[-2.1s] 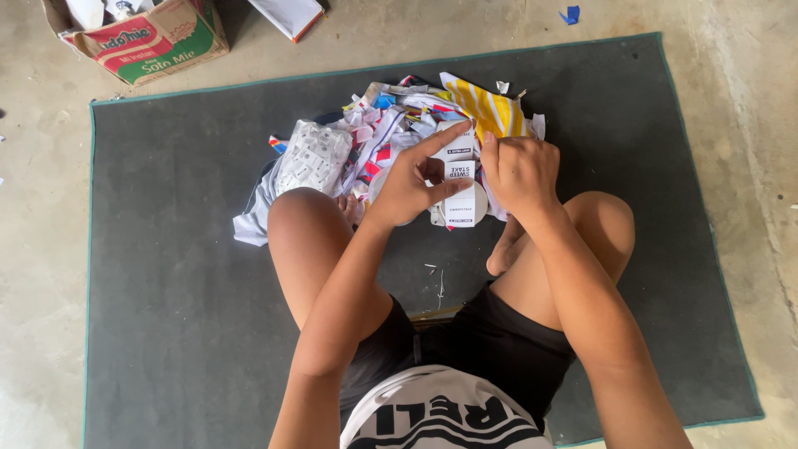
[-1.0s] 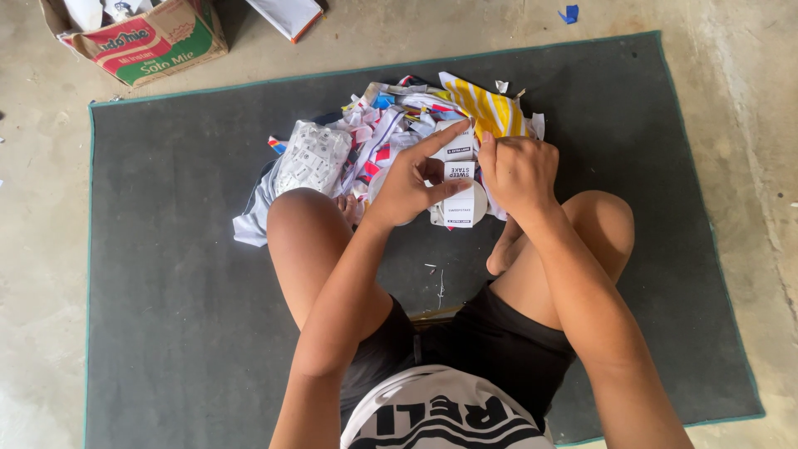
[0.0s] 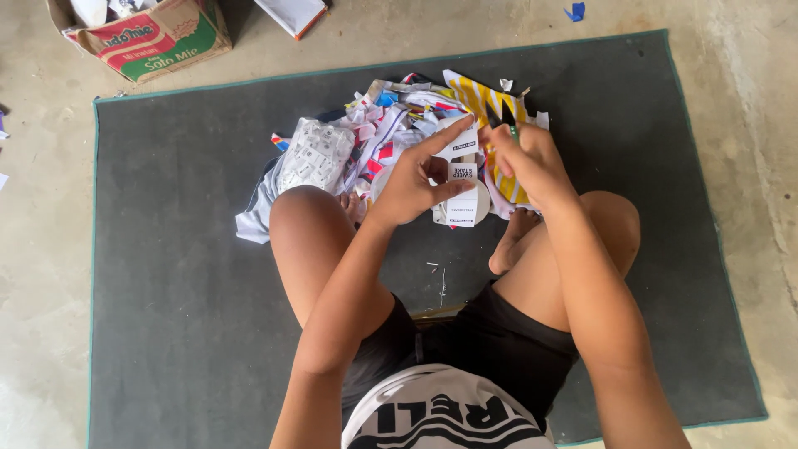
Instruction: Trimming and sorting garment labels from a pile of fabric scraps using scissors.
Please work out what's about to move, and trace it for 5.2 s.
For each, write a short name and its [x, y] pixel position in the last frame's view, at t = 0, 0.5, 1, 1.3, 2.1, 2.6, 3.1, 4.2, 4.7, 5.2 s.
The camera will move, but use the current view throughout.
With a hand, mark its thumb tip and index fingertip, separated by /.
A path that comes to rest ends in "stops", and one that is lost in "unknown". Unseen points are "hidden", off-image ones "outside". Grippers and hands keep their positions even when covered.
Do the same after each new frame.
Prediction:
red and green thread snips: [503, 122] [548, 103] [547, 111] [539, 117] [506, 146] [503, 154] [513, 148] [500, 159] stops
white printed label ribbon: [463, 138] [487, 128] [488, 133] [477, 138] [467, 128] [463, 139] [456, 152] [480, 146] stops
left hand: [470, 187]/[470, 120] [430, 149]/[418, 105] [393, 192]/[385, 188] [396, 191]/[369, 182] [474, 158]/[462, 92] [462, 127]/[473, 81] [455, 151]/[460, 99] [479, 196]/[497, 131] stops
right hand: [497, 123]/[498, 158] [517, 113]/[518, 112] [520, 119]/[520, 119] [511, 124]/[512, 123] [484, 151]/[492, 159] [478, 157]/[494, 168] [528, 115]/[501, 159] [520, 125]/[510, 164] stops

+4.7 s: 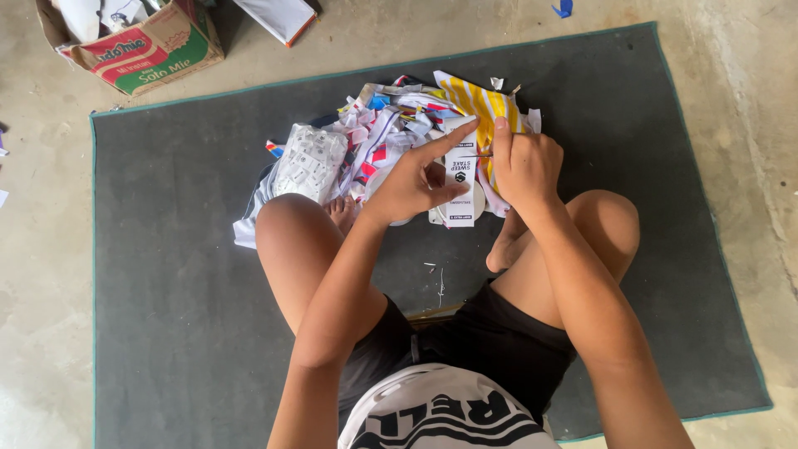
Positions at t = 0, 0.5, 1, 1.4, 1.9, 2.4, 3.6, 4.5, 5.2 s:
red and green thread snips: [484, 155] [484, 156] [484, 155] [484, 155] [485, 155] [484, 155] [484, 156] [483, 156] [508, 132]
right hand: [501, 121]/[497, 159] [500, 120]/[500, 159] [501, 120]/[503, 161] [500, 120]/[507, 162] [499, 121]/[507, 160] [497, 121]/[505, 161] [496, 122]/[505, 164] [495, 122]/[504, 164] [530, 101]/[473, 106]

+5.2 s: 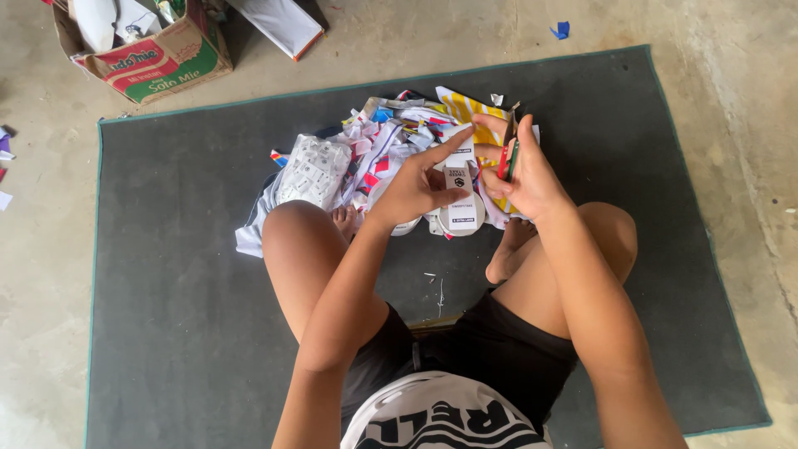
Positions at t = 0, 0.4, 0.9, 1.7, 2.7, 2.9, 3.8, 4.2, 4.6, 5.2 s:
red and green thread snips: [509, 146] [521, 144] [538, 135] [559, 131] [540, 132] [532, 137] [559, 122] [560, 110] [481, 117] [547, 126]
white printed label ribbon: [460, 148] [477, 152] [489, 151] [495, 151] [492, 146] [478, 156] [497, 149] [490, 160] [442, 166] [483, 176]
stack of cut white labels: [461, 200] [471, 220] [456, 246] [415, 245] hidden hidden hidden hidden hidden hidden
left hand: [462, 196]/[469, 135] [472, 214]/[489, 170] [461, 238]/[481, 207] [416, 239]/[425, 219] [426, 175]/[409, 159] [455, 178]/[432, 125] [482, 196]/[489, 138] [477, 186]/[492, 146] [441, 148]/[437, 102] [474, 198]/[491, 152]
right hand: [530, 116]/[475, 120] [542, 112]/[479, 120] [562, 98]/[498, 103] [589, 98]/[527, 92] [520, 123]/[497, 111] [492, 146]/[472, 129] [534, 106]/[512, 97] [538, 91]/[516, 86] [465, 103]/[447, 95] [500, 129]/[498, 104]

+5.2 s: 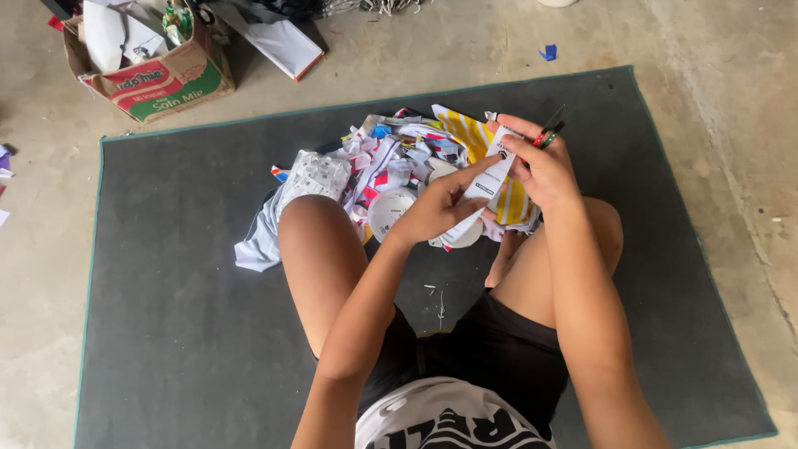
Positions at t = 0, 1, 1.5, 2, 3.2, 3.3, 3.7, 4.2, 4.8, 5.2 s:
red and green thread snips: [547, 131] [497, 139] [493, 153] [482, 169] stops
white printed label ribbon: [487, 178] [461, 191] [450, 180] [457, 157] stops
left hand: [480, 200]/[496, 154] [468, 194]/[471, 146] [452, 183]/[448, 149] [464, 185]/[459, 137] stops
right hand: [503, 134]/[500, 111] [479, 147]/[479, 135] [512, 130]/[504, 176] [486, 144]/[491, 182] [488, 149]/[501, 182] stops

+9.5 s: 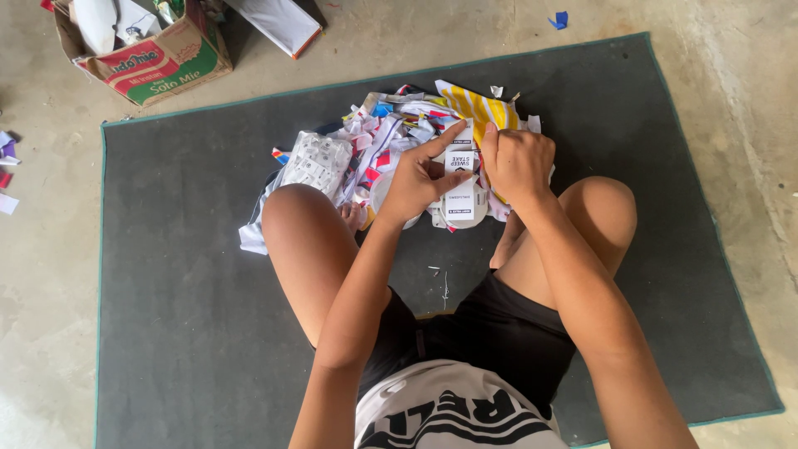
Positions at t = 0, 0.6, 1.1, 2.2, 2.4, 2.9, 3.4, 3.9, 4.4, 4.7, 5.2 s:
red and green thread snips: [478, 151] [477, 151] [477, 151] [506, 126] [503, 130] [535, 115] [549, 103] [547, 110] [531, 114] [510, 124] [502, 137]
white printed label ribbon: [460, 138] [461, 138] [461, 139] [453, 133] [452, 135] [486, 137] [499, 125] [500, 129] [493, 128] [475, 135] [461, 147]
stack of cut white labels: [460, 187] [461, 188] [461, 188] [453, 187] [451, 187] [449, 227] hidden hidden hidden hidden hidden
left hand: [466, 175]/[464, 123] [468, 176]/[465, 124] [468, 176]/[464, 127] [460, 172]/[453, 114] [460, 175]/[454, 119] [460, 214]/[476, 175] [432, 199]/[438, 180] [403, 190]/[392, 192] [407, 185]/[388, 178] [431, 146]/[418, 130] [450, 157]/[435, 115]
right hand: [491, 126]/[501, 160] [489, 127]/[501, 161] [490, 127]/[501, 160] [529, 99]/[491, 145] [529, 106]/[476, 108] [556, 96]/[497, 88] [552, 86]/[512, 81] [539, 96]/[513, 89] [521, 101]/[497, 96] [502, 109]/[476, 111] [494, 121]/[461, 115]

